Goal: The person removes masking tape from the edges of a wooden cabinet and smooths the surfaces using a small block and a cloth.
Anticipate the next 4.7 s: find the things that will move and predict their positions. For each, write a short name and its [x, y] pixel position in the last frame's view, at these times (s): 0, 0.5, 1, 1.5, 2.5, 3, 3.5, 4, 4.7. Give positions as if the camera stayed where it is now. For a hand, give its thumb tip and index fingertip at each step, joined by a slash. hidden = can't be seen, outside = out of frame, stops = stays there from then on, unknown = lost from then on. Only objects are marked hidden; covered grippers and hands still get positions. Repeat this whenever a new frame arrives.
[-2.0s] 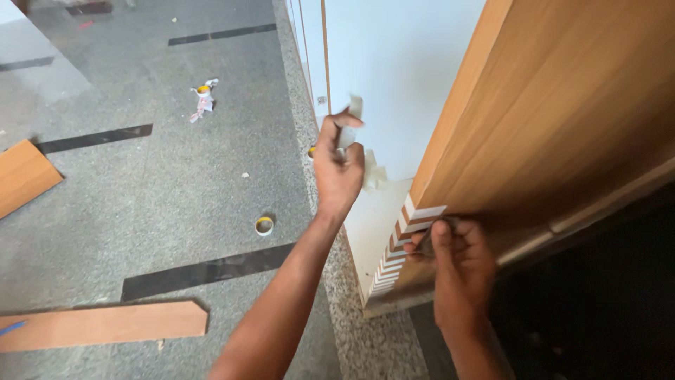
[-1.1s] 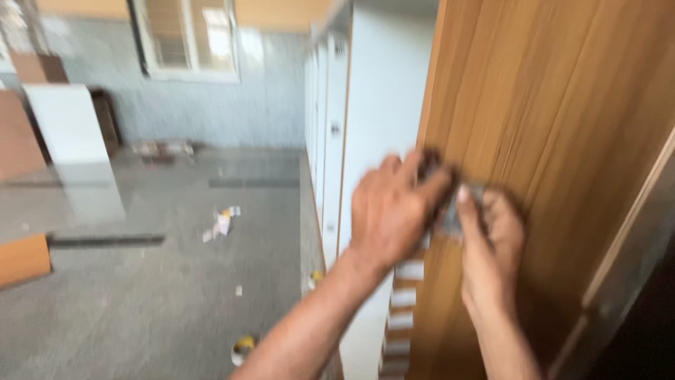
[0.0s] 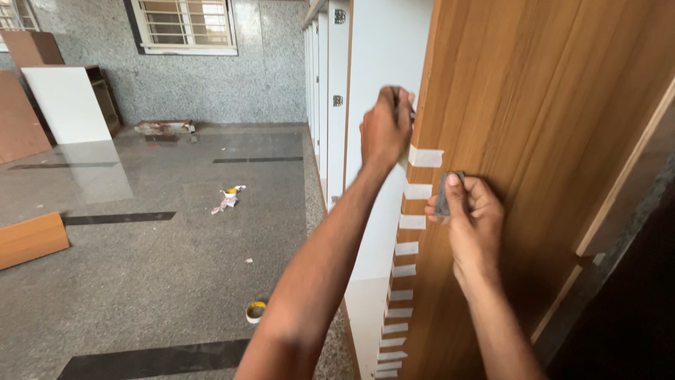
small flat grey block: [447, 194] [439, 177] [464, 182] [464, 187] [430, 209] [454, 208] [438, 236] [436, 243] [455, 253]
crumpled wad of masking tape: [406, 142] [393, 145] [376, 149] [381, 173] [391, 222] [412, 220] [394, 209] [367, 238] [382, 245]
left hand: [406, 95]/[403, 102] [390, 153]/[394, 148] [433, 174]/[434, 157] [433, 172]/[414, 161] [416, 215]/[404, 201] [423, 209]/[416, 189] [396, 174]/[393, 179] [369, 211]/[365, 215] [378, 222]/[379, 219]
right hand: [453, 176]/[443, 185] [444, 161]/[436, 171] [479, 166]/[465, 179] [477, 171]/[466, 179] [444, 200]/[437, 202] [469, 197]/[456, 203] [449, 220]/[438, 230] [444, 228]/[434, 237] [464, 236]/[452, 244]

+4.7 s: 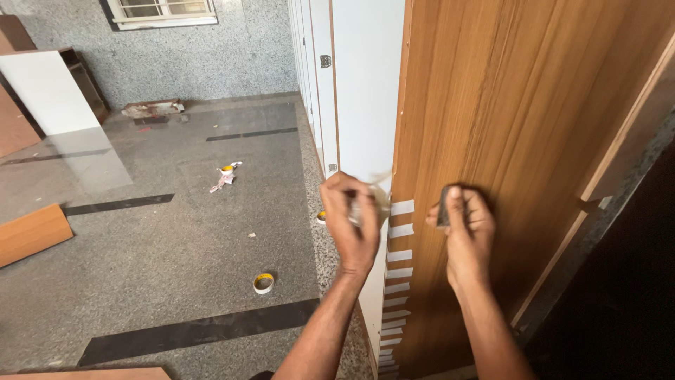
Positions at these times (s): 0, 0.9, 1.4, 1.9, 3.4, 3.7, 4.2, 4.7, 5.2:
small flat grey block: [447, 207] [439, 226] [425, 242] [422, 242] [426, 262] [425, 258] [424, 265] [428, 265] [441, 275]
crumpled wad of masking tape: [370, 205] [360, 210] [371, 208] [369, 249] [370, 257] [355, 240] [376, 222] [354, 229] [361, 250]
left hand: [365, 181]/[365, 178] [403, 227]/[401, 217] [366, 193]/[366, 192] [364, 249]/[365, 249] [393, 256]/[369, 244] [358, 221]/[360, 229] [385, 208]/[380, 212] [335, 223]/[342, 208] [409, 262]/[405, 255]
right hand: [456, 188]/[444, 197] [449, 215]/[438, 220] [432, 228]/[422, 237] [422, 234]/[417, 239] [433, 250]/[424, 257] [433, 250]/[423, 257] [429, 252]/[420, 262] [420, 251]/[415, 256] [448, 265]/[441, 272]

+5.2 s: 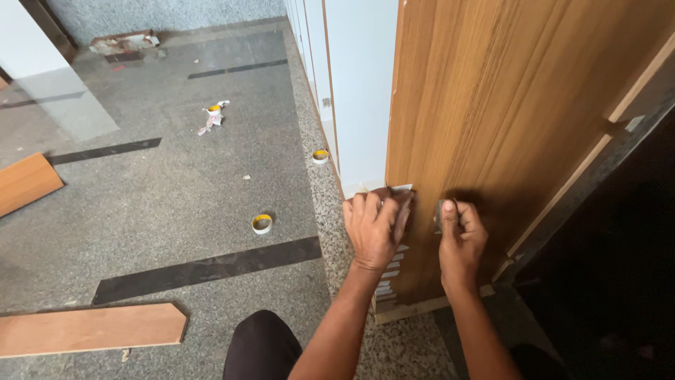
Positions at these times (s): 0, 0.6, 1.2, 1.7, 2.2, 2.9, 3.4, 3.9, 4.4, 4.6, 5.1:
small flat grey block: [441, 215] [417, 226] [435, 236] [430, 251] [413, 246] [418, 248] [413, 250] [408, 253] hidden hidden hidden
crumpled wad of masking tape: [356, 192] [373, 167] [348, 225] [355, 232] [361, 238] [367, 260] [356, 263] [349, 266] [357, 262] [357, 244] [344, 213]
left hand: [407, 203]/[403, 195] [372, 136]/[370, 139] [398, 232]/[400, 219] [393, 220]/[389, 225] [351, 215]/[347, 219] [361, 242]/[363, 244] [369, 250]/[368, 251] [314, 245]/[337, 244] [359, 238]/[355, 237] [376, 232]/[370, 234] [344, 201]/[345, 184]
right hand: [448, 205]/[440, 212] [421, 219]/[414, 225] [436, 235]/[433, 238] [430, 247]/[428, 247] [415, 236]/[411, 237] [411, 240]/[413, 237] [399, 236]/[401, 236] [394, 242]/[402, 242] [370, 269]/[373, 259] [386, 268]/[389, 254] [410, 240]/[413, 238]

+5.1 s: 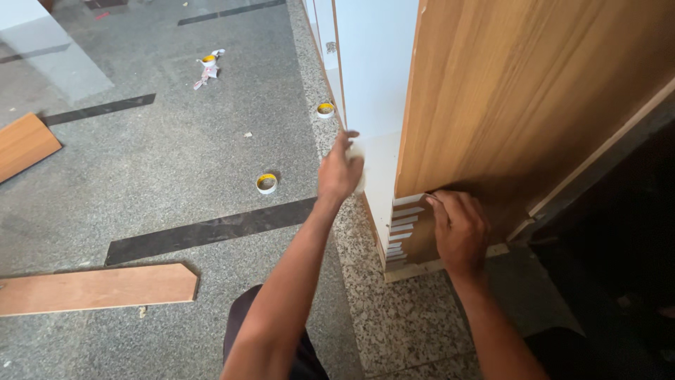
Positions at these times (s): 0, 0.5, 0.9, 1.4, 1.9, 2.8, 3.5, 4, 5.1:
small flat grey block: hidden hidden [428, 218] [423, 223] [427, 224] hidden [421, 232] [426, 239] hidden
crumpled wad of masking tape: [356, 169] [364, 243] [378, 238] [369, 199] [353, 241] hidden [348, 252] [357, 273] [354, 247]
left hand: [356, 156]/[358, 137] [358, 217]/[360, 205] [390, 219]/[387, 216] [383, 183]/[394, 177] [339, 218]/[356, 223] [380, 208]/[382, 211] [342, 217]/[359, 223] [386, 237]/[382, 241] [384, 218]/[387, 218]
right hand: [433, 197]/[436, 195] [429, 209]/[434, 199] [414, 206]/[420, 200] [427, 220]/[429, 213] [421, 224]/[423, 223] [404, 246]/[406, 236] [419, 230]/[412, 237] [413, 227]/[416, 229] [404, 255]/[404, 249]

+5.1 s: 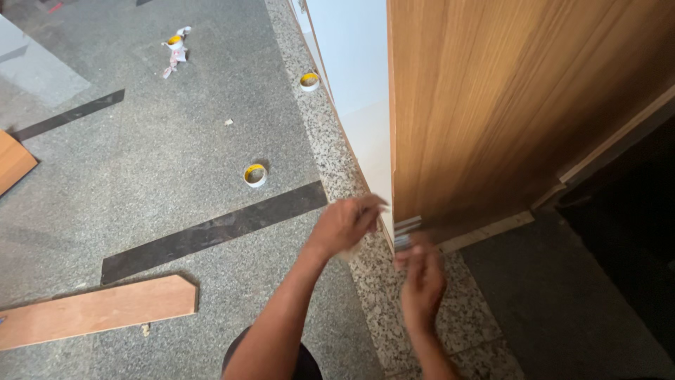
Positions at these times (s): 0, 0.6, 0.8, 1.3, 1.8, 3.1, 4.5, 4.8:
small flat grey block: hidden [425, 229] [430, 237] [407, 257] [415, 242] [408, 248] [395, 265] [408, 254]
crumpled wad of masking tape: [352, 246] [348, 225] [350, 263] [353, 264] [374, 212] [366, 231] [360, 260] [364, 237]
left hand: [382, 210]/[386, 209] [336, 183]/[355, 167] [361, 226]/[368, 233] [387, 241]/[388, 221] [386, 178]/[392, 177] [382, 201]/[385, 200] [390, 239]/[384, 245] [380, 205]/[384, 203]
right hand: [409, 251]/[408, 243] [418, 223]/[410, 227] [416, 229]/[419, 226] [389, 249]/[392, 243] [425, 227]/[414, 233] [416, 241]/[405, 242] [384, 265]/[389, 256] [417, 243]/[409, 246]

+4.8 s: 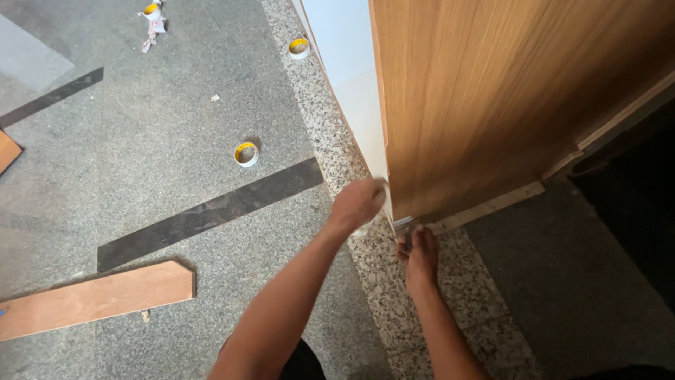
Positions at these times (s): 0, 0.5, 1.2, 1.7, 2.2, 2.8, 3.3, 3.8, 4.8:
crumpled wad of masking tape: [364, 223] [355, 231] [355, 250] [359, 245] [366, 238] [374, 230] [373, 242] [367, 255] [353, 220]
left hand: [380, 188]/[384, 185] [367, 212]/[384, 194] [384, 236]/[394, 222] [386, 221]/[389, 217] [385, 191]/[384, 197] [364, 208]/[371, 210] [360, 210]/[366, 221] [390, 231]/[391, 236] [332, 194]/[329, 182]
right hand: [420, 227]/[413, 229] [419, 221]/[411, 223] [413, 225]/[414, 230] [397, 228]/[402, 231] [410, 232]/[403, 234] [419, 227]/[413, 229] [419, 225]/[412, 232] [411, 224]/[411, 226] [428, 224]/[421, 229]

